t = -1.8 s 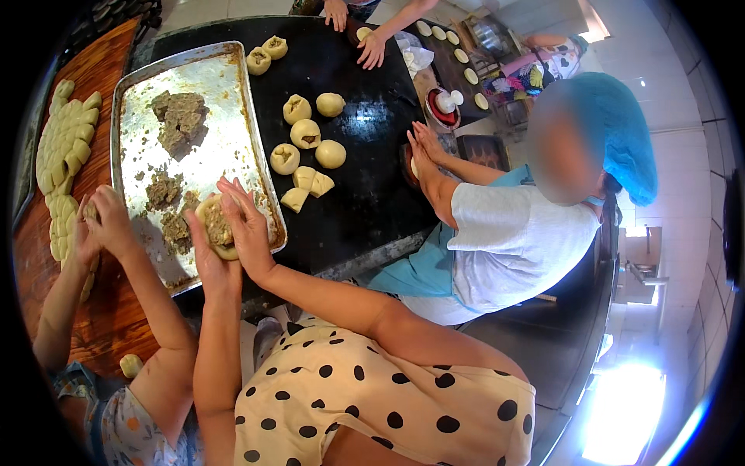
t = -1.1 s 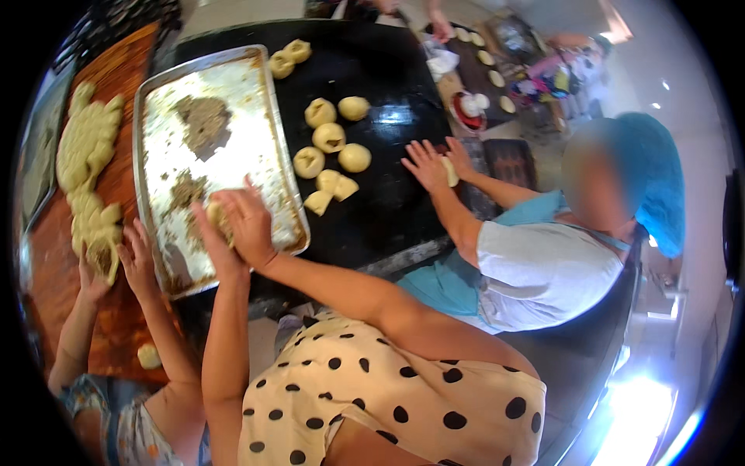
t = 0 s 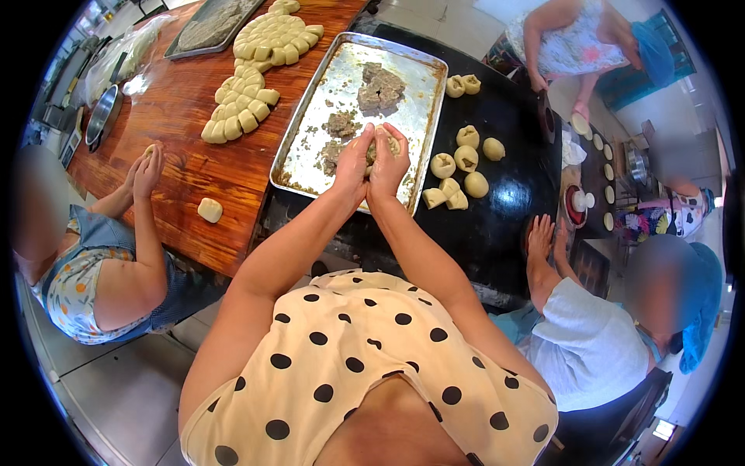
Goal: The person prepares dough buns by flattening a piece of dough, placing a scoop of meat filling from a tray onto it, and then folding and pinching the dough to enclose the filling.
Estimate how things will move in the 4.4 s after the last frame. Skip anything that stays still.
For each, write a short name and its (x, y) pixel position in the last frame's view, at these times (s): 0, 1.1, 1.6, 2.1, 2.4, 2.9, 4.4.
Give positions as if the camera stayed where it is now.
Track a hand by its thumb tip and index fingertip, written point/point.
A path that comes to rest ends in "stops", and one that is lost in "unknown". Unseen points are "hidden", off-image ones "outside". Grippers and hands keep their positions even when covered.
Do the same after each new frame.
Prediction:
meat-filled dough bun: (380, 151) (371, 153) (370, 177) (389, 169) (385, 178) (388, 170) (387, 205)
left hand: (366, 125)/(378, 131) (370, 136)/(377, 141) (370, 149)/(378, 167) (383, 145)/(393, 149) (378, 127)/(397, 152) (388, 149)/(398, 153) (399, 173)/(407, 150)
right hand: (385, 129)/(384, 126) (385, 134)/(380, 126) (380, 159)/(371, 162) (404, 154)/(396, 143) (433, 154)/(402, 134) (403, 162)/(394, 148) (392, 187)/(394, 162)

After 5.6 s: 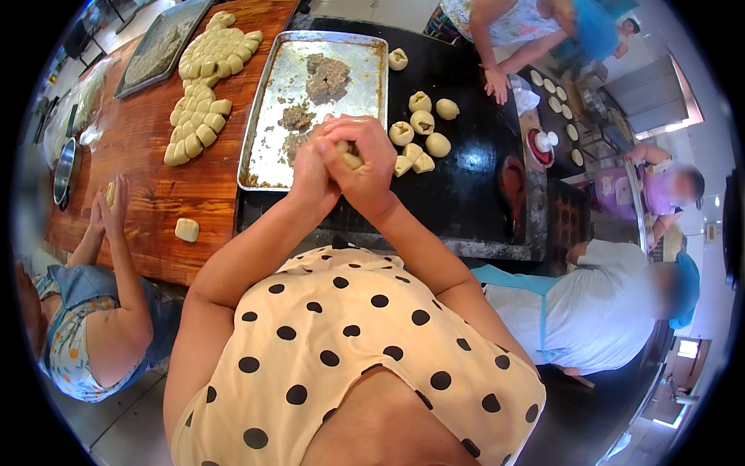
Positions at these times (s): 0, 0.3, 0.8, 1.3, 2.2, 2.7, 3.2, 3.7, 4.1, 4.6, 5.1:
meat-filled dough bun: (347, 155) (349, 146) (343, 147) (357, 161) (360, 165) (417, 156) (461, 130) stops
pale yellow dough piece: (423, 163) (423, 163) (423, 163) (423, 163) (423, 163) (423, 163) (423, 163) (417, 179) (419, 193) (418, 213) (413, 214)
left hand: (320, 114)/(356, 115) (329, 110)/(356, 111) (332, 113)/(348, 114) (356, 110)/(378, 114) (349, 136)/(365, 139) (379, 147)/(388, 161) (343, 181)/(352, 189) (346, 192)/(355, 200) (344, 199)/(352, 207) (341, 200)/(347, 208) (327, 205)/(335, 211)
right hand: (326, 143)/(337, 134) (348, 128)/(348, 123) (346, 124)/(351, 99) (370, 134)/(357, 124) (374, 147)/(370, 134) (445, 132)/(425, 133) (418, 172)/(432, 158) (419, 191)/(433, 174) (409, 197)/(422, 193) (418, 189)/(432, 183) (437, 184)/(447, 183)

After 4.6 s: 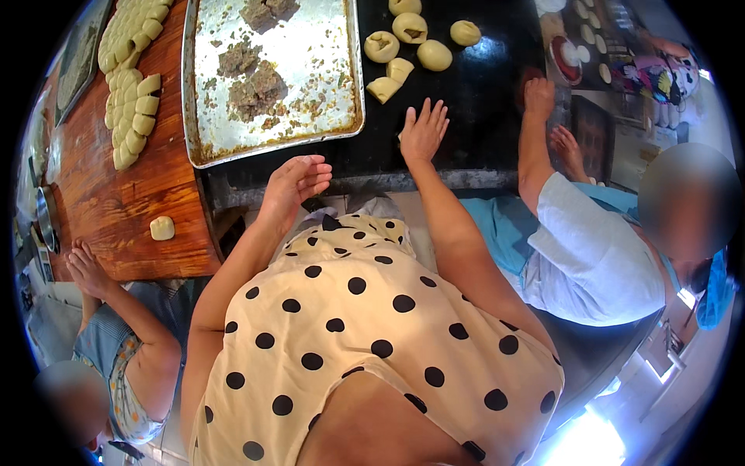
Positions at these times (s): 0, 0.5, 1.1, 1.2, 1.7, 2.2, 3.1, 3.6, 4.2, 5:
pale yellow dough piece: (413, 137) (407, 138) (401, 141) (401, 135) (411, 135) (404, 132) (353, 150) (274, 176) (276, 169) (274, 109)
scoop of brown meat filling: hidden hidden hidden hidden hidden hidden (261, 84) (261, 84) (271, 86) (258, 107)
left hand: (308, 159)/(319, 161) (294, 165)/(306, 166) (298, 176)/(313, 177) (288, 187)/(302, 187) (286, 200)/(300, 200) (286, 197)/(301, 198) (291, 131)/(325, 133) (242, 168)/(264, 155) (256, 164)/(266, 153) (238, 96)/(271, 81)
right hand: (411, 109)/(429, 99) (435, 101)/(449, 96) (402, 102)/(425, 89) (406, 99)/(431, 87) (392, 99)/(419, 84) (413, 116)/(439, 105) (362, 147)/(363, 133) (283, 97)/(271, 61) (284, 94)/(279, 72) (283, 120)/(274, 69)

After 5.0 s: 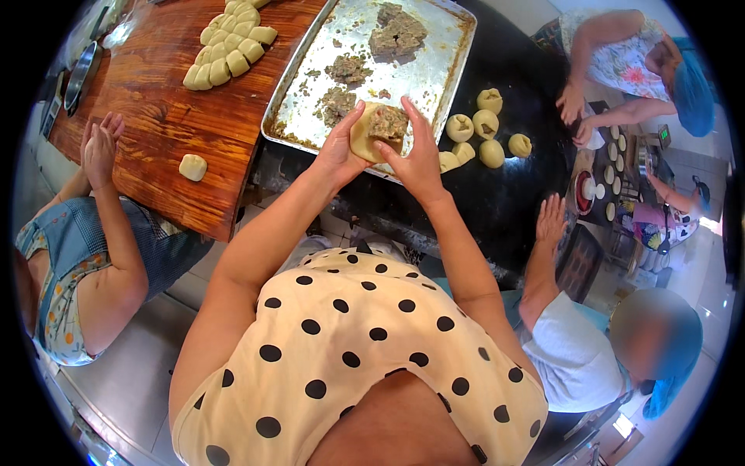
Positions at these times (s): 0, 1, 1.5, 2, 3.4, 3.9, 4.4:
pale yellow dough piece: (377, 132) (404, 138) (419, 122) (421, 134) (437, 140) (404, 141) (413, 152)
scoop of brown meat filling: (388, 123) (411, 140) (427, 130) (428, 137) (447, 146) (410, 149) (418, 159)
left hand: (360, 103)/(386, 108) (402, 118)/(408, 118) (417, 108)/(420, 106) (414, 104)/(424, 109) (401, 87)/(432, 112) (394, 94)/(415, 115) (414, 99)/(422, 131)
right hand: (382, 145)/(406, 103) (442, 126)/(414, 117) (452, 114)/(431, 101) (454, 121)/(431, 111) (476, 124)/(452, 114) (451, 129)/(435, 104) (450, 134)/(441, 112)

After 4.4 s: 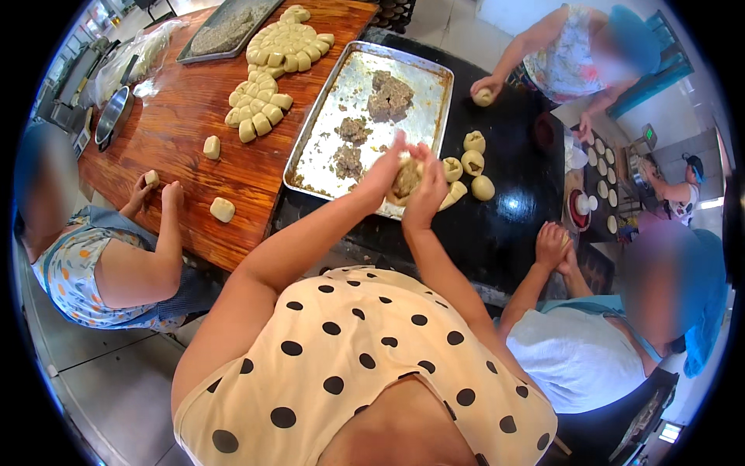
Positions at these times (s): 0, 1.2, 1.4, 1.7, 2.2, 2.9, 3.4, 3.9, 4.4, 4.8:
pale yellow dough piece: (405, 182) (399, 178) (387, 179) (401, 180) (388, 176) (409, 195) (412, 194) (432, 215) (426, 201) (416, 194)
scoop of brown meat filling: (406, 179) hidden hidden (406, 176) (392, 170) (410, 196) (430, 204) (453, 213) (442, 201) (435, 193)
left hand: (400, 139)/(412, 168) (394, 150)/(405, 154) (390, 147)/(399, 157) (393, 130)/(411, 152) (394, 144)/(398, 149) (417, 182)/(419, 171) (423, 159)/(427, 156) (403, 130)/(442, 151) (403, 147)/(434, 155) (399, 134)/(432, 153)
right hand: (430, 159)/(422, 145) (407, 156)/(402, 148) (406, 159)/(398, 145) (438, 162)/(407, 151) (377, 186)/(413, 145) (382, 202)/(406, 157) (426, 169)/(419, 150) (421, 198)/(432, 187) (418, 186)/(436, 173) (403, 183)/(416, 176)

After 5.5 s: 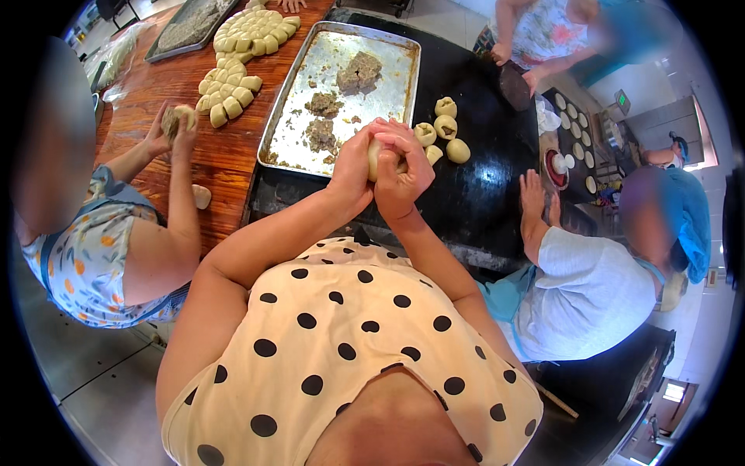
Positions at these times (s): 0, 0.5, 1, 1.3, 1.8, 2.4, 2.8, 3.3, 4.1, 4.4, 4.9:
pale yellow dough piece: (384, 158) (401, 163) (401, 159) (388, 152) (377, 190) (474, 135) (498, 128) stops
pale yellow dough piece: (419, 168) (419, 168) (419, 168) (419, 168) (419, 168) (419, 168) (419, 168) (418, 177) (425, 219) stops
left hand: (370, 122)/(396, 125) (381, 110)/(413, 121) (383, 124)/(405, 125) (387, 112)/(408, 123) (363, 152)/(383, 159) (389, 151)/(394, 161) (295, 188)/(300, 192) (314, 196)/(319, 201) (321, 201)/(327, 208) unknown
right hand: (381, 146)/(383, 133) (392, 153)/(402, 144) (381, 141)/(390, 135) (384, 134)/(390, 113) (381, 166)/(379, 168) (494, 127)/(482, 123) (459, 165)/(465, 161) (420, 184)/(419, 172) (416, 191)/(438, 183) (414, 189)/(434, 180) (421, 195)/(440, 185)

